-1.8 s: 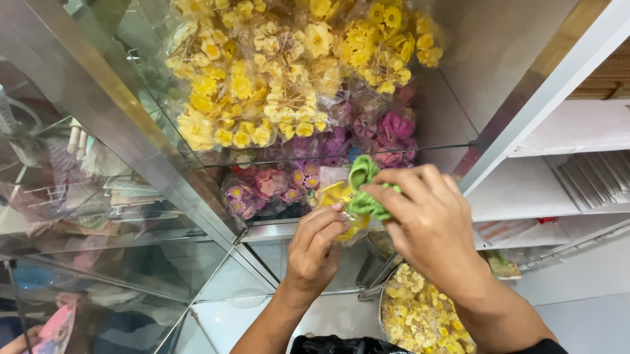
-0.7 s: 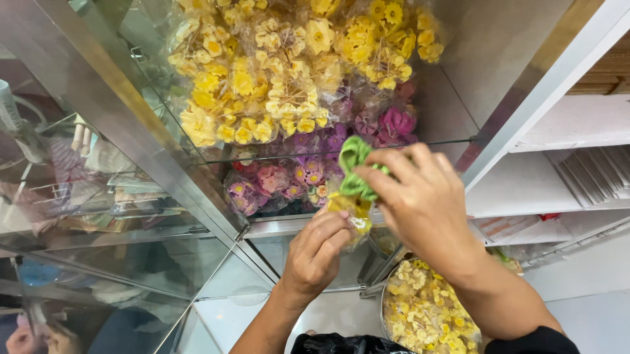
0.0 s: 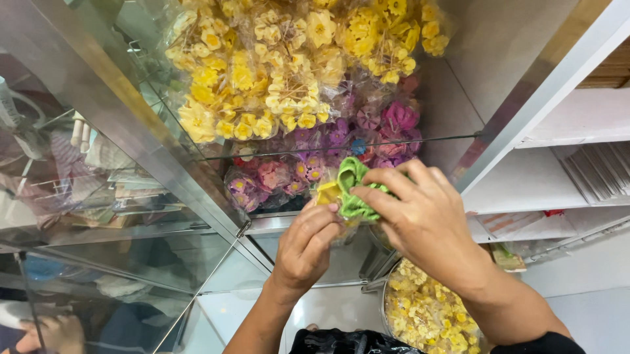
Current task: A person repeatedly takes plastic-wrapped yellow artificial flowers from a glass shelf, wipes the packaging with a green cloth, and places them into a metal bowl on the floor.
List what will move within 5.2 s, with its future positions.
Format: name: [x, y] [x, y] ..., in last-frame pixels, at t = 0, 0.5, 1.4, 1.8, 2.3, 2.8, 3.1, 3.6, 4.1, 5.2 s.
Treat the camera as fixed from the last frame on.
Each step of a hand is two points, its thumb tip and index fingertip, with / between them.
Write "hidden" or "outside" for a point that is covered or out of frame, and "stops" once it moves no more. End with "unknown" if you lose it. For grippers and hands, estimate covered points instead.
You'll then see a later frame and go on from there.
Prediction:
green cloth: [356, 192] [365, 188] [398, 173] [393, 183] [417, 193] [411, 211] [413, 209] [418, 217] [413, 227] [348, 249]
packet of bright yellow flowers with dark centers: [333, 200] [335, 193] [341, 181] [340, 181] [366, 191] [371, 199] [377, 197] [378, 207] [375, 217] [350, 205]
left hand: [331, 237]/[340, 231] [326, 225]/[339, 224] [328, 212]/[335, 214] [331, 217]/[322, 197] [361, 214]/[339, 192] [364, 218]/[349, 198] [369, 214]/[359, 189] [366, 225]/[357, 203] [362, 235]/[354, 208] [333, 234]/[325, 209]
right hand: [384, 218]/[359, 195] [398, 211]/[365, 190] [430, 198]/[393, 171] [405, 201]/[388, 182] [422, 202]/[411, 190] [408, 221]/[406, 207] [415, 221]/[407, 207] [409, 229]/[410, 215] [401, 234]/[407, 222] [348, 266]/[342, 252]

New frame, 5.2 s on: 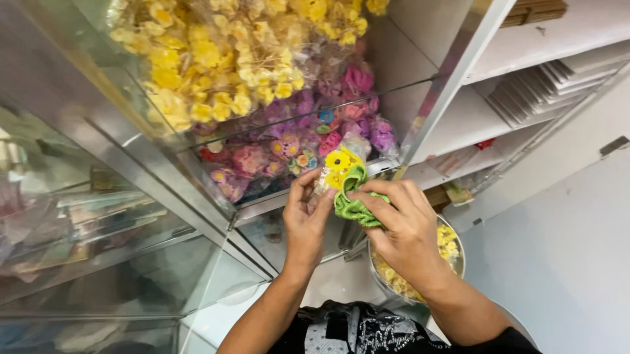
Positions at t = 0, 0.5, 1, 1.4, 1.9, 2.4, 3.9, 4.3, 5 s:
green cloth: [355, 201] [319, 193] [319, 196] [341, 162] [342, 142] [342, 145] [350, 168] [363, 145] [361, 156]
packet of bright yellow flowers with dark centers: [341, 165] [306, 164] [308, 163] [312, 173] [312, 171] [311, 170] [310, 165] [327, 180] [332, 180]
left hand: [332, 195]/[318, 175] [298, 196]/[285, 175] [302, 198]/[288, 176] [308, 205]/[296, 181] [307, 203]/[297, 183] [302, 199]/[296, 182] [297, 189]/[289, 175] [311, 197]/[307, 179] [322, 196]/[315, 175]
right hand: [358, 216]/[352, 204] [322, 210]/[316, 196] [319, 213]/[313, 197] [346, 176]/[339, 166] [346, 157]/[338, 142] [350, 164]/[336, 148] [352, 184]/[343, 172] [363, 162]/[355, 147] [369, 174]/[355, 159]

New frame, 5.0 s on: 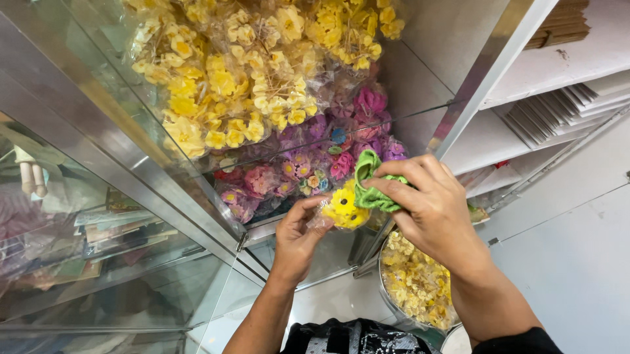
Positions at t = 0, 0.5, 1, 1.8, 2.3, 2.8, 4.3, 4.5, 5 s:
green cloth: [375, 186] [380, 185] [382, 168] [374, 171] [370, 173] [393, 166] [395, 160] [395, 156] [370, 183]
packet of bright yellow flowers with dark centers: [345, 206] [344, 200] [336, 160] [335, 152] [336, 148] [340, 154] [345, 169] [346, 170] [338, 169]
left hand: [333, 222]/[327, 201] [330, 218]/[323, 199] [326, 191]/[316, 169] [327, 185]/[315, 162] [327, 185]/[317, 165] [326, 188]/[318, 167] [326, 192]/[328, 176] [326, 191]/[326, 173] [325, 192]/[320, 175]
right hand: [383, 204]/[369, 189] [392, 202]/[373, 188] [397, 178]/[377, 166] [394, 193]/[372, 168] [379, 187]/[369, 169] [400, 181]/[389, 162] [387, 176]/[387, 155] [384, 172]/[387, 151] [387, 196]/[367, 183]

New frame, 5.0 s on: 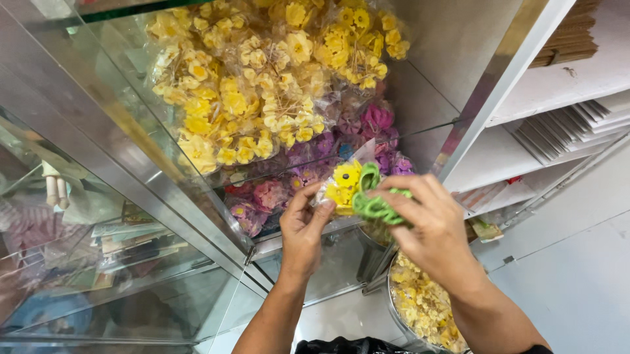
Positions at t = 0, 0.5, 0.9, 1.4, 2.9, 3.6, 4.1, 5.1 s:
green cloth: [375, 200] [366, 206] [373, 210] [379, 205] [291, 22] [505, 204] [516, 303] [461, 336]
packet of bright yellow flowers with dark centers: [345, 185] [340, 191] [342, 192] [347, 189] [261, 13] hidden hidden hidden
left hand: [332, 207]/[327, 191] [331, 213]/[324, 196] [324, 212]/[323, 199] [332, 212]/[326, 195] [237, 15]/[236, 9] [422, 149]/[439, 140] [449, 252]/[460, 245] [430, 252]/[433, 244]
right hand: [392, 212]/[372, 199] [385, 220]/[361, 208] [375, 222]/[365, 213] [383, 220]/[373, 207] [296, 41]/[300, 26] [489, 212]/[502, 191] [510, 299]/[519, 297] [456, 327]/[463, 334]

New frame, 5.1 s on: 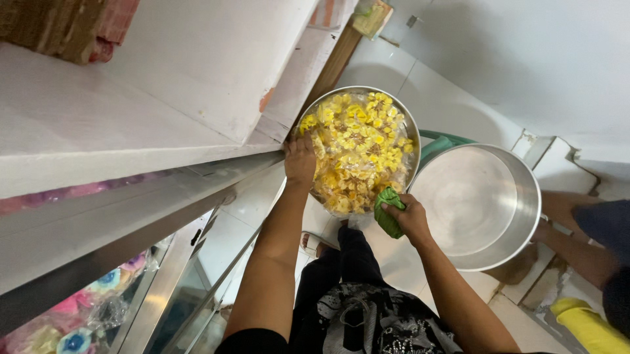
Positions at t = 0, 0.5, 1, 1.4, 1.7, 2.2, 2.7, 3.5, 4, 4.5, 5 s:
green cloth: [389, 211] [377, 199] [380, 198] [358, 203] [310, 233] outside outside outside hidden outside outside
packet of pale cream-yellow flowers: [316, 148] [318, 149] [313, 156] [323, 166] [293, 168] [117, 279] [58, 353] outside outside [78, 321] [115, 321]
left hand: [309, 145]/[307, 130] [313, 153]/[312, 149] [319, 168]/[313, 160] [319, 197]/[307, 179] [284, 245]/[261, 214] outside outside outside outside outside outside
right hand: [380, 209]/[390, 203] [369, 198]/[377, 192] [370, 198]/[379, 192] [350, 205]/[353, 191] [304, 240]/[306, 221] outside outside outside unknown

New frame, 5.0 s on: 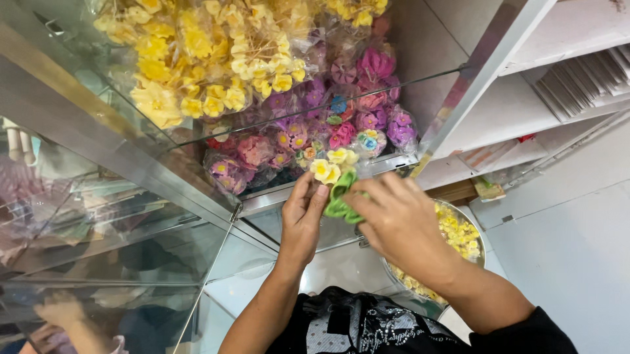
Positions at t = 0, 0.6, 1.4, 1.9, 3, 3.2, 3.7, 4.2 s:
green cloth: [344, 199] [345, 184] [391, 168] [390, 184] [388, 177] [400, 182] [402, 182] [386, 199]
packet of pale cream-yellow flowers: [333, 168] [332, 153] [339, 168] [337, 166] [337, 172] [339, 174] [336, 175] [334, 169]
right hand: [365, 218]/[351, 211] [360, 205]/[350, 192] [384, 183]/[403, 160] [366, 205]/[399, 161] [365, 202]/[380, 162] [378, 191]/[395, 167] [385, 189]/[395, 167] [368, 212]/[372, 190]

